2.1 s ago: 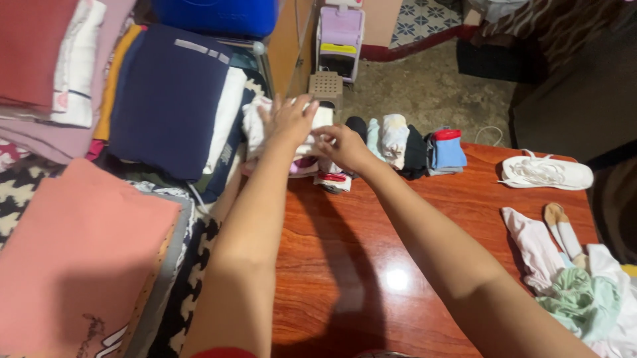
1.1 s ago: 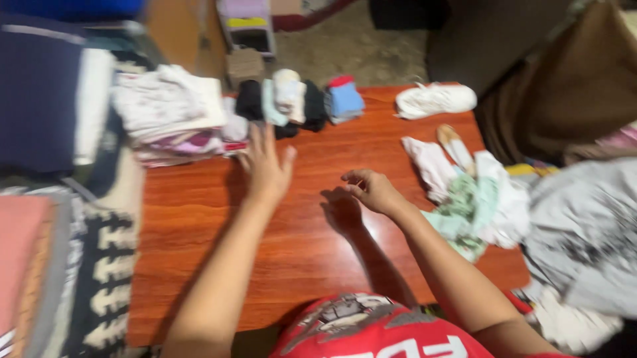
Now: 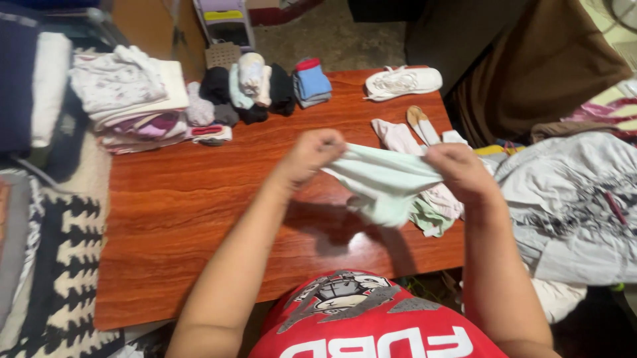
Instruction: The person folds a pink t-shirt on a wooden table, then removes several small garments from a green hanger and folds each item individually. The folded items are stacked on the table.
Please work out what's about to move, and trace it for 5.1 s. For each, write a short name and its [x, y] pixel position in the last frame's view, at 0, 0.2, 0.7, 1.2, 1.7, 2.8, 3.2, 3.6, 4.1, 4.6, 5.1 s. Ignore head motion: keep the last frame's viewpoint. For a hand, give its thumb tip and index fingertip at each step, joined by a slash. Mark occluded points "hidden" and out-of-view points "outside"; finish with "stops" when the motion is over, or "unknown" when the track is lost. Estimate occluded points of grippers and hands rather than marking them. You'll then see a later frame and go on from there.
mint green underwear: [383, 179] [364, 177] [336, 187] [389, 170] [336, 200] [319, 93] [317, 187] [302, 159] [302, 212] [303, 205] [288, 208]
left hand: [347, 146]/[345, 152] [279, 149]/[279, 154] [349, 176]/[324, 132] [320, 243]/[322, 240] [335, 159]/[330, 158] [220, 161]/[216, 127] [215, 152]/[215, 154] [223, 198]/[223, 187] [257, 238]/[267, 231] [317, 263]/[336, 248] [305, 226]/[301, 220]
right hand: [430, 154]/[423, 161] [449, 159]/[442, 176] [347, 151]/[344, 157] [457, 89]/[449, 97] [344, 166]/[346, 166] [421, 139]/[428, 102] [424, 139]/[427, 136] [413, 160]/[406, 154] [363, 200]/[353, 195] [330, 184]/[329, 172] [298, 197]/[293, 193]

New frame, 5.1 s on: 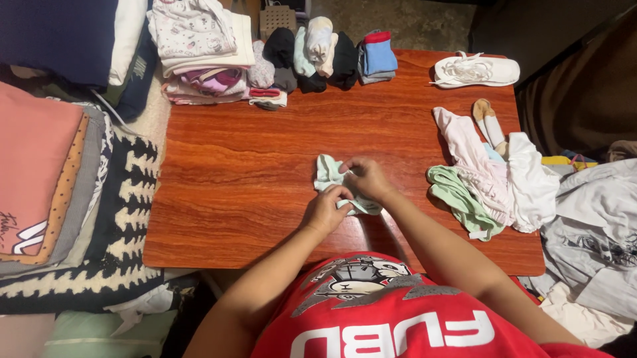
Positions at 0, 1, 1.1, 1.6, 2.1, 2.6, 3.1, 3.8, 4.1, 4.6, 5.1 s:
mint green underwear: [340, 185] [363, 177] [362, 178] [392, 164] [378, 138] [309, 19] [305, 37] stops
pale pink shorts: [476, 166] [476, 166] [476, 166] [476, 166] [476, 166] [476, 166] [476, 166] [461, 148] [424, 159] [398, 160] [373, 164]
left hand: [351, 206]/[347, 199] [338, 144]/[346, 151] [340, 141]/[345, 151] [351, 149]/[356, 153] [370, 163]/[390, 135] [318, 39]/[309, 23] [321, 60]/[308, 44] [433, 161]/[435, 123] [416, 135]/[415, 126] [360, 141]/[377, 147] [350, 191]/[350, 156]
right hand: [346, 176]/[342, 171] [396, 165]/[372, 167] [394, 165]/[370, 166] [436, 139]/[416, 139] [399, 115]/[387, 124] [395, 159]/[395, 167] [420, 161]/[418, 163] [469, 140]/[475, 130] [429, 154]/[434, 132] [446, 151]/[423, 132] [409, 207]/[373, 163]

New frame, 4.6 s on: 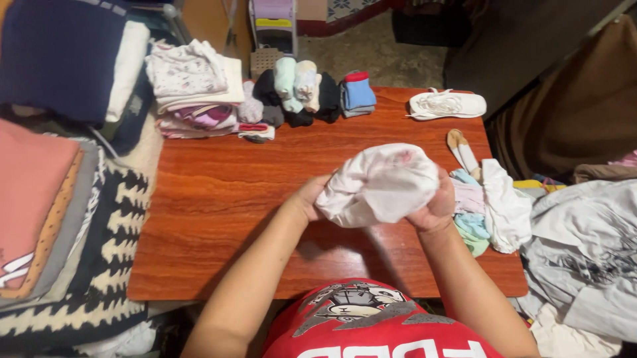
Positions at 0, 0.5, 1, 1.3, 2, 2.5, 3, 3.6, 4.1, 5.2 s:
pale pink shorts: [378, 185] [356, 189] [390, 97] [360, 201] [362, 170] [331, 216] [334, 220] [343, 242] [346, 230] [363, 164]
left hand: [343, 168]/[360, 173] [335, 215]/[334, 182] [330, 144]/[336, 133] [327, 180]/[323, 158] [307, 163]/[304, 148] [296, 198]/[276, 167] [244, 200]/[245, 211] [323, 213]/[320, 194] [325, 209]/[316, 200] [357, 183]/[352, 170]
right hand: [421, 175]/[400, 158] [392, 229]/[356, 188] [415, 136]/[425, 139] [409, 182]/[403, 168] [421, 170]/[424, 161] [386, 192]/[397, 186] [415, 214]/[422, 223] [365, 203]/[368, 190] [382, 192]/[384, 194] [384, 178]/[387, 166]

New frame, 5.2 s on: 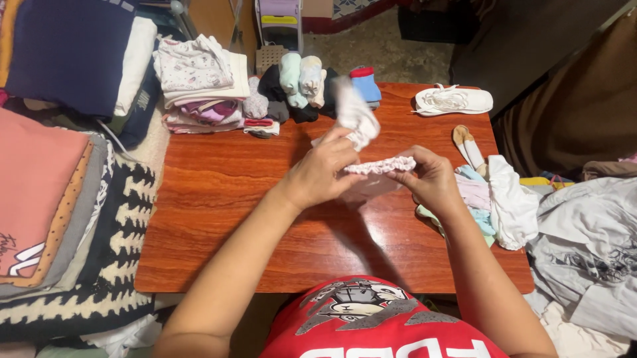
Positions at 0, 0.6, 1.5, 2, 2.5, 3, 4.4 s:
pale pink shorts: [366, 159] [363, 185] [342, 207] [352, 214] [331, 202] [193, 18] [199, 60]
left hand: [360, 179]/[355, 165] [359, 168]/[356, 140] [340, 207]/[324, 193] [327, 209]/[307, 201] [312, 206]/[295, 195] [174, 60]/[184, 31] [374, 211]/[376, 193]
right hand: [387, 174]/[390, 162] [380, 166]/[384, 155] [364, 203]/[361, 203] [373, 215]/[396, 211] [351, 190]/[356, 174] [251, 45]/[237, 19] [461, 187]/[466, 184]

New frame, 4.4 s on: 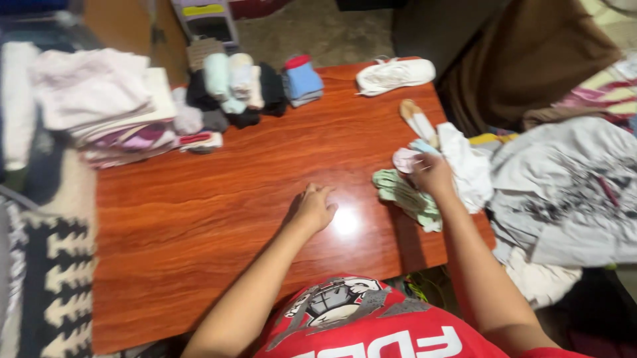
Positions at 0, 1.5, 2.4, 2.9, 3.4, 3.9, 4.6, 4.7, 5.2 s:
white underwear: [468, 169] [322, 207] [327, 198] [307, 80] [312, 182] [309, 212] [307, 199] [310, 199] [298, 208]
left hand: [333, 207]/[332, 188] [341, 233]/[337, 219] [265, 172]/[265, 171] [247, 159]/[249, 119] [266, 164]/[256, 166] [279, 256]/[286, 254] [310, 254]/[331, 231] [312, 248]/[333, 229] [311, 234]/[306, 225]
right hand: [412, 165]/[416, 160] [345, 232]/[345, 217] [371, 141]/[375, 150] [385, 157]/[377, 116] [352, 146]/[358, 145] [354, 226]/[347, 228] [332, 204]/[326, 196] [333, 191]/[342, 181] [299, 196]/[292, 192]

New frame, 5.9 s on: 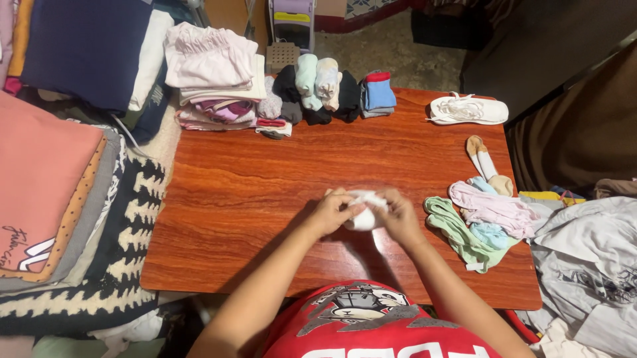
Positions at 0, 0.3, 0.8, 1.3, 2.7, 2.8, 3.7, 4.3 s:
white underwear: [364, 209] [363, 191] [365, 187] [386, 187] [418, 154] [421, 152] [366, 92] [365, 92]
folded blue garment with red band: [377, 93] [377, 93] [377, 93] [377, 93] [376, 99] [373, 102] [401, 94] [401, 94]
left hand: [360, 208]/[357, 205] [347, 173]/[349, 177] [332, 150]/[341, 156] [351, 159]/[363, 160] [391, 122]/[385, 99] [390, 127]/[382, 106] [358, 160]/[360, 139] [374, 205]/[381, 187]
right hand: [370, 206]/[370, 200] [374, 184]/[369, 188] [402, 168]/[368, 167] [425, 155]/[413, 168] [428, 160]/[423, 151] [430, 158]/[424, 149] [367, 113]/[367, 99] [483, 179]/[506, 173]

